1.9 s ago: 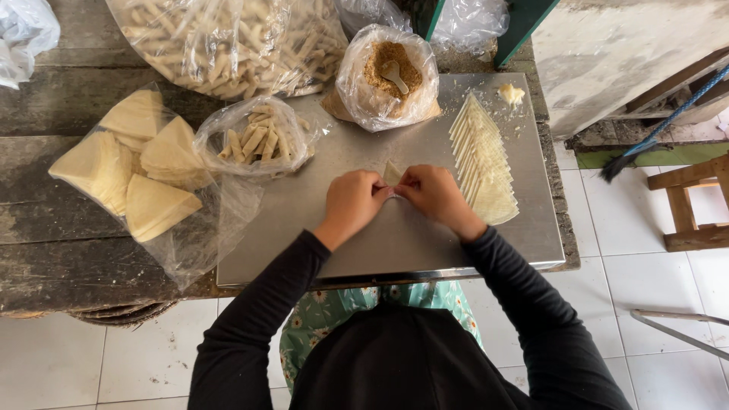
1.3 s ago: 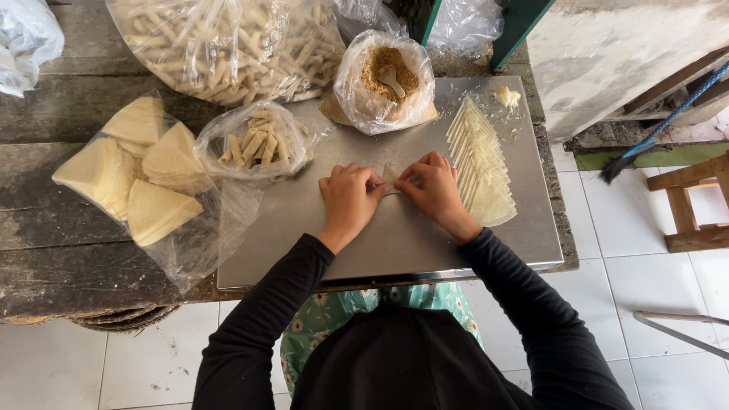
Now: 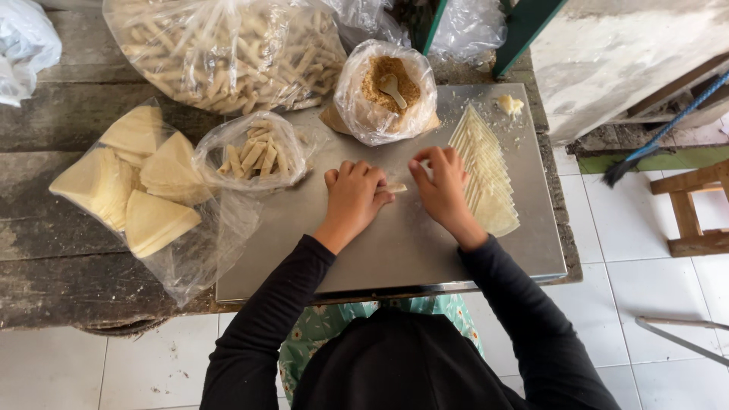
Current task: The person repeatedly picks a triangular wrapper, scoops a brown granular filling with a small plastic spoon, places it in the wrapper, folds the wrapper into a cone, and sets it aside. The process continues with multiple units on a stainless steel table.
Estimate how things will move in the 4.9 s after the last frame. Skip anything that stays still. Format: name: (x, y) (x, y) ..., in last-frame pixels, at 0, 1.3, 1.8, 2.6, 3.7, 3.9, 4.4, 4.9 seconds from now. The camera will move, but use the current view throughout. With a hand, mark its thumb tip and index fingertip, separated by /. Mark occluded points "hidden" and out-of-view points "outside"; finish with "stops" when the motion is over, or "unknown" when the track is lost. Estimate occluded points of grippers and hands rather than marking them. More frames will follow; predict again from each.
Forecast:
small plastic spoon: (393, 90) (393, 90) (393, 90) (393, 74) (410, 78) (411, 77) (444, 161) (414, 197)
triangular pastry wrapper: hidden (493, 219) (488, 156) (412, 186) stops
left hand: (392, 198)/(381, 187) (477, 229)/(482, 214) (436, 212)/(439, 204) (399, 191)/(391, 189) (399, 198)/(396, 182) stops
right hand: (412, 166)/(416, 162) (502, 215)/(503, 212) (477, 149)/(477, 143) (403, 79)/(408, 75) (436, 60)/(426, 62) (449, 59)/(435, 60) (495, 155)/(477, 152) (438, 229)/(427, 215)

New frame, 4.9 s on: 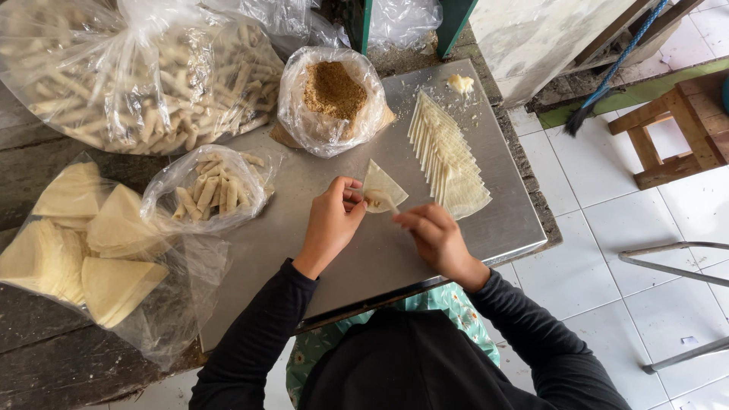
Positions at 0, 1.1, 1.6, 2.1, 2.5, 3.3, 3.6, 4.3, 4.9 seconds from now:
small plastic spoon: (383, 202) (323, 92) stops
triangular pastry wrapper: (383, 189) (379, 191) (381, 188) (377, 186) (376, 184) (372, 181) (374, 187) (374, 183) (372, 176)
left hand: (363, 202)/(358, 186) (369, 203)/(361, 187) (370, 198)/(369, 198) (370, 197)/(369, 197) (371, 197)/(368, 197) (369, 193)/(364, 194) (368, 187)/(364, 186) (374, 186)/(362, 183) (366, 178)/(357, 179)
right hand: (414, 227)/(400, 217) (365, 131)/(367, 88) (401, 198)/(409, 192) (386, 202)/(385, 188) (387, 201)/(382, 189) (377, 192)/(376, 189) (376, 183)/(381, 180) (377, 184)/(385, 178) (376, 177)/(382, 174)

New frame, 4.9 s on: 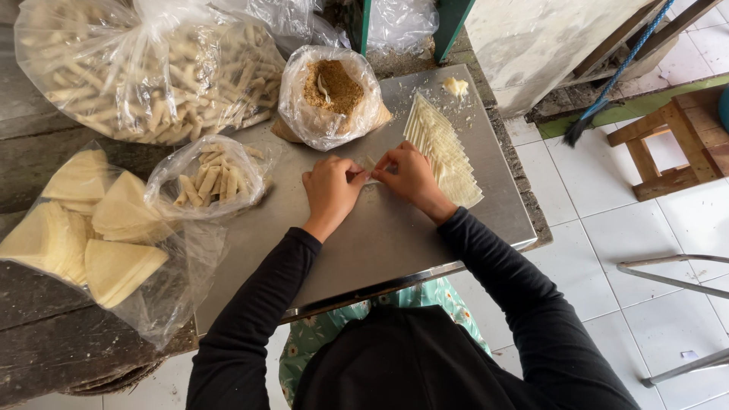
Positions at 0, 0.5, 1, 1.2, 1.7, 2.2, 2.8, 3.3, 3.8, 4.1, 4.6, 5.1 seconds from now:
small plastic spoon: (322, 88) (322, 88) (322, 88) (322, 88) (322, 88) (322, 88) (322, 88) (322, 88) (320, 79) (335, 77) (364, 76) (402, 176)
triangular pastry wrapper: (371, 174) (375, 188) (373, 183) (371, 185) (218, 157) hidden hidden hidden hidden hidden hidden hidden
triangular pastry wrapper: hidden hidden hidden hidden (457, 200) (457, 203) (467, 123) (390, 185) stops
left hand: (366, 176)/(357, 176) (370, 187)/(368, 187) (368, 174)/(356, 163) (368, 165)/(355, 162) (225, 162)/(209, 174) (441, 217)/(441, 213) (430, 203)/(432, 191) (375, 190)/(368, 182) (372, 192)/(367, 180) (369, 192)/(365, 178) stops
right hand: (375, 175)/(381, 172) (382, 185)/(382, 182) (374, 170)/(384, 161) (373, 152)/(382, 147) (470, 169)/(473, 170) (452, 228)/(453, 207) (466, 127)/(463, 122) (366, 119)/(352, 102) (320, 78)/(321, 71) (342, 62)/(341, 63) (402, 45)/(387, 54) (436, 161)/(423, 164)

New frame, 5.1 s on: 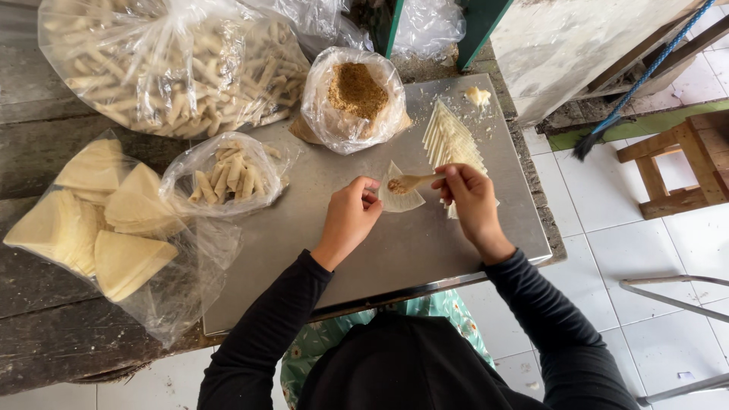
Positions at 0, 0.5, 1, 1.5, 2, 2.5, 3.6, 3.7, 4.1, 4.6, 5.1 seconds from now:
small plastic spoon: (415, 181) (409, 200) (425, 121) (359, 99) stops
left hand: (380, 202)/(377, 185) (382, 201)/(378, 186) (384, 195)/(379, 185) (388, 202)/(387, 202) (393, 207)/(392, 201) (393, 213)/(392, 201) (386, 207)/(390, 202) (385, 206)/(388, 202) (387, 192)/(383, 191) (386, 191)/(380, 192) (386, 198)/(383, 196)
right hand: (451, 169)/(438, 171) (450, 220)/(437, 213) (468, 136)/(456, 129) (413, 173)/(419, 164) (419, 197)/(424, 197) (419, 198)/(424, 197) (401, 205)/(399, 193) (400, 205)/(397, 194) (396, 196)/(401, 192) stops

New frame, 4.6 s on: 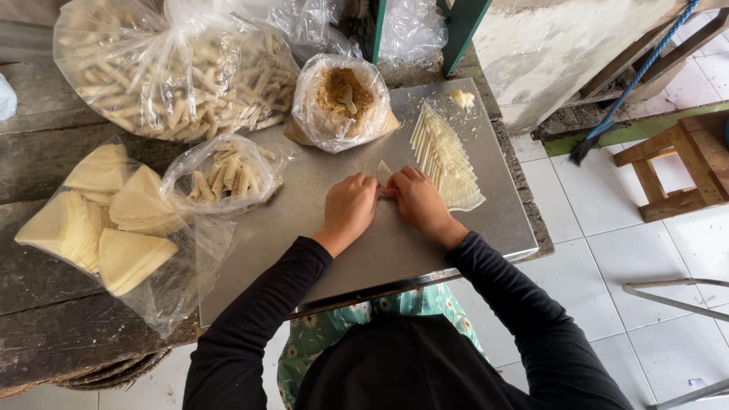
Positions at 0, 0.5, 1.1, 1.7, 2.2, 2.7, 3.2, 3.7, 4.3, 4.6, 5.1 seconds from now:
small clear bag of rolled snacks: (224, 174) (224, 174) (224, 174) (224, 174) (224, 174) (224, 174) (223, 165) (236, 150) (207, 149) stops
triangular pastry wrapper: (384, 181) (384, 183) (384, 184) (387, 199) (388, 186) hidden hidden hidden hidden hidden hidden
triangular pastry wrapper: hidden hidden hidden hidden hidden hidden hidden (452, 194) (452, 194) (452, 197) (466, 164)
left hand: (378, 188)/(373, 190) (378, 195)/(375, 193) (383, 189)/(377, 188) (378, 198)/(371, 180) (389, 186)/(380, 179) (230, 162)/(211, 157) (130, 136)/(107, 125) (243, 168)/(242, 170) (311, 160)/(291, 138) (438, 218)/(440, 207) (427, 201)/(431, 192)
right hand: (388, 190)/(391, 186) (388, 193)/(392, 186) (391, 189)/(393, 183) (392, 189)/(398, 181) (396, 140)/(404, 142) (482, 167)/(483, 173) (466, 176)/(468, 180) (470, 183)/(472, 186) (461, 208)/(464, 197) (445, 215)/(446, 201) (472, 152)/(470, 149)

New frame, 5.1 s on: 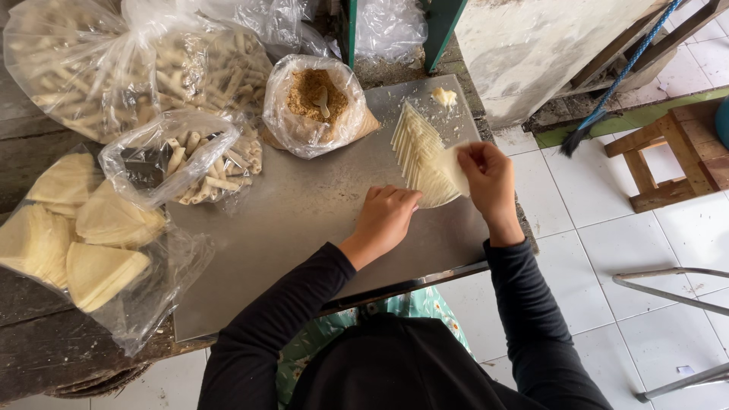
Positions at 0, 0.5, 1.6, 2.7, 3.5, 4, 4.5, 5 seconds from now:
small plastic spoon: (322, 102) (322, 102) (317, 81) (396, 191) (392, 201) (313, 100) stops
triangular pastry wrapper: (454, 167) (382, 190) (376, 192) (376, 192) (374, 192) (371, 196) (371, 189) (364, 183)
left hand: (415, 205)/(419, 196) (369, 194)/(360, 182) (365, 196)/(359, 186) (360, 201)/(356, 189) (360, 200)/(358, 189) (359, 198)/(358, 190) (364, 201)/(363, 198) (368, 210)/(365, 203)
right hand: (461, 154)/(458, 150) (362, 163)/(368, 140) (325, 73)/(326, 72) (426, 188)/(418, 187) (416, 222)/(412, 215) (340, 121)/(354, 78) (394, 203)/(401, 194) (377, 202)/(378, 193)

